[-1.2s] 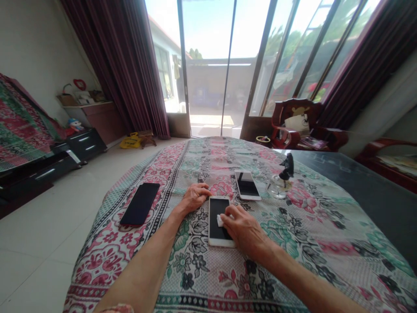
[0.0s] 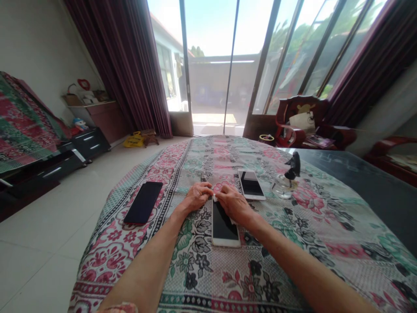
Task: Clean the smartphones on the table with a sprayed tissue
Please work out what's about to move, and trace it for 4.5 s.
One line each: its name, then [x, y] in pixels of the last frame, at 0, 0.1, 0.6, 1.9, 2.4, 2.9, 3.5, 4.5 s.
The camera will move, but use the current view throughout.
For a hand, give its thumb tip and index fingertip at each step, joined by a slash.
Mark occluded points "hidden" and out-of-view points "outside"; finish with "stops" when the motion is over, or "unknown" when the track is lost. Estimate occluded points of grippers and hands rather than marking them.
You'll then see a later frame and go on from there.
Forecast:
white tissue: [216, 198] [215, 202] [218, 224] [227, 202] [228, 213] [216, 207] hidden [263, 247]
right hand: [218, 198]/[217, 202] [218, 202]/[217, 206] [220, 222]/[219, 227] [233, 203]/[228, 204] [233, 216]/[228, 217] [220, 208]/[215, 211] [220, 203]/[215, 204] [239, 231]/[230, 233]

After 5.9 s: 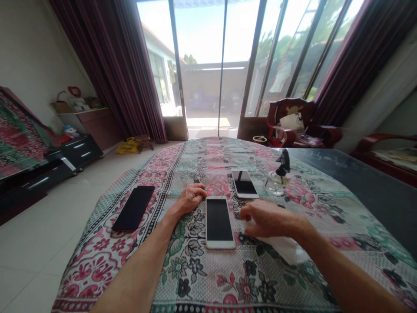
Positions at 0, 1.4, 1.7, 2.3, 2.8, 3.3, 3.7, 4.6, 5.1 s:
white smartphone: [219, 222] [212, 219] [213, 214] [212, 210] [210, 206] [211, 200] [212, 202] [211, 203] [209, 205]
white tissue: [281, 245] [272, 250] [272, 250] [272, 250] [272, 250] [272, 250] [272, 250] [276, 264] [279, 271]
left hand: [201, 196]/[207, 198] [201, 200]/[204, 200] [202, 197]/[203, 197] [204, 195]/[203, 197] [198, 195]/[194, 185] [196, 193]/[194, 185] [195, 212]/[217, 193] [205, 221]/[227, 205] [203, 223]/[224, 203]
right hand: [249, 228]/[248, 228] [225, 209]/[228, 215] [224, 205]/[228, 210] [224, 202]/[225, 206] [224, 201]/[223, 199] [227, 196]/[222, 193] [242, 222]/[233, 216] unknown

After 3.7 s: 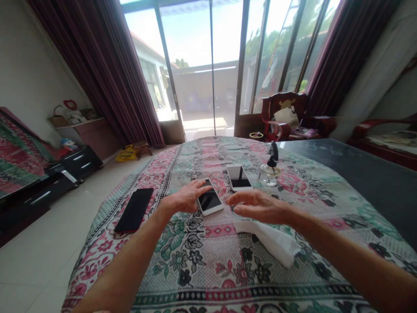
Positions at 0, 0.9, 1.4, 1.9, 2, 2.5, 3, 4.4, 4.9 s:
white smartphone: [208, 197] [207, 199] [206, 201] [204, 202] [204, 201] [200, 201] [200, 201] [200, 189] [200, 189]
white tissue: [270, 238] [271, 248] [272, 254] [270, 259] [262, 253] [234, 224] [239, 225] [228, 214] [229, 221]
left hand: [193, 208]/[212, 189] [203, 216]/[223, 199] [201, 219]/[220, 197] [201, 219]/[219, 203] [200, 218]/[219, 202] [199, 217]/[216, 199] [200, 217]/[216, 200] [204, 205]/[216, 182] [204, 204]/[216, 182]

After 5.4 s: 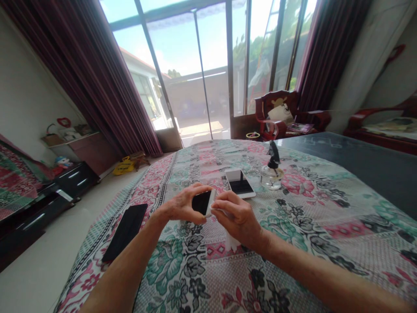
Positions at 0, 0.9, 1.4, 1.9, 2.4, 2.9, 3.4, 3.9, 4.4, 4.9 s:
white smartphone: [197, 202] [197, 205] [197, 205] [197, 206] [198, 208] [198, 208] [198, 209] [202, 213] stops
white tissue: [233, 238] [233, 232] [233, 238] [233, 240] [235, 232] [235, 231] [235, 235] [241, 226] [238, 227] [236, 233]
left hand: [205, 220]/[215, 192] [205, 225]/[217, 194] [204, 225]/[215, 194] [205, 228]/[216, 195] [205, 231]/[218, 198] [206, 232]/[219, 199] [206, 232]/[219, 200] [206, 237]/[222, 204] [195, 238]/[220, 217] [182, 205]/[186, 196]
right hand: [215, 208]/[212, 207] [219, 202]/[216, 201] [216, 210]/[213, 209] [217, 209]/[215, 208] [221, 202]/[218, 201] [222, 201]/[219, 201] [221, 205]/[217, 205] [225, 196]/[223, 198] [225, 199]/[223, 200] [219, 210]/[217, 213]

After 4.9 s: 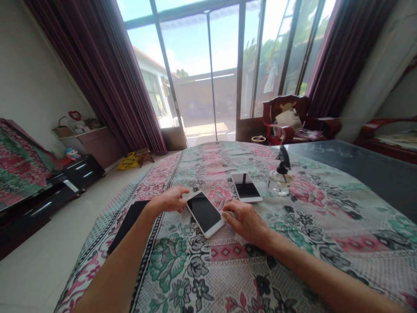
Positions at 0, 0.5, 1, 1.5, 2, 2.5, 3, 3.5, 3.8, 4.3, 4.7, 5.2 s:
white smartphone: [205, 213] [204, 213] [205, 219] [202, 215] [201, 209] [198, 204] [202, 205] [203, 206] [207, 205] stops
white tissue: [241, 237] [238, 246] [256, 246] [260, 246] [264, 246] [254, 238] [240, 234] [239, 235] [236, 250] [240, 239] stops
left hand: [187, 204]/[191, 195] [196, 199]/[197, 189] [219, 213]/[211, 189] [216, 224]/[218, 191] [212, 221]/[219, 191] [204, 215]/[213, 186] [207, 216]/[216, 186] [207, 217]/[216, 187] [206, 217]/[216, 185] [207, 218]/[217, 187] stops
right hand: [224, 212]/[223, 215] [220, 226]/[219, 229] [229, 220]/[225, 223] [231, 219]/[235, 227] [235, 219]/[245, 230] [232, 209]/[229, 211] [227, 201]/[225, 202] [225, 204]/[224, 205] [218, 216]/[218, 218] [226, 203]/[225, 204] stops

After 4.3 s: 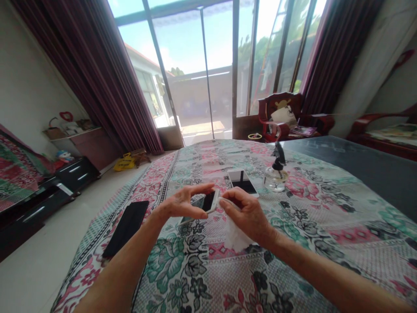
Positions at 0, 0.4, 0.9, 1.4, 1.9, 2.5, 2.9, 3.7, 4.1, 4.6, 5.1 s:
white smartphone: [202, 205] [203, 206] [203, 206] [203, 205] [202, 207] [203, 208] [202, 204] [187, 197] [185, 196] [189, 198] [192, 201]
white tissue: [237, 237] [238, 237] [239, 236] [239, 236] [239, 239] [240, 237] [243, 233] [238, 243] [206, 193] [209, 205] [209, 215]
left hand: [204, 217]/[214, 185] [206, 218]/[214, 186] [206, 218]/[215, 187] [205, 217]/[215, 188] [205, 219]/[214, 188] [209, 221]/[217, 189] [202, 213]/[211, 184] [186, 192]/[196, 174] [185, 189]/[193, 172] [192, 194]/[198, 174] [197, 198]/[200, 174]
right hand: [223, 201]/[222, 202] [222, 202]/[222, 205] [224, 202]/[223, 204] [224, 203]/[222, 206] [223, 205]/[222, 207] [225, 204]/[226, 207] [226, 199]/[226, 202] [224, 217]/[217, 218] [202, 179]/[203, 180] [205, 182]/[204, 184] [202, 188]/[202, 191]

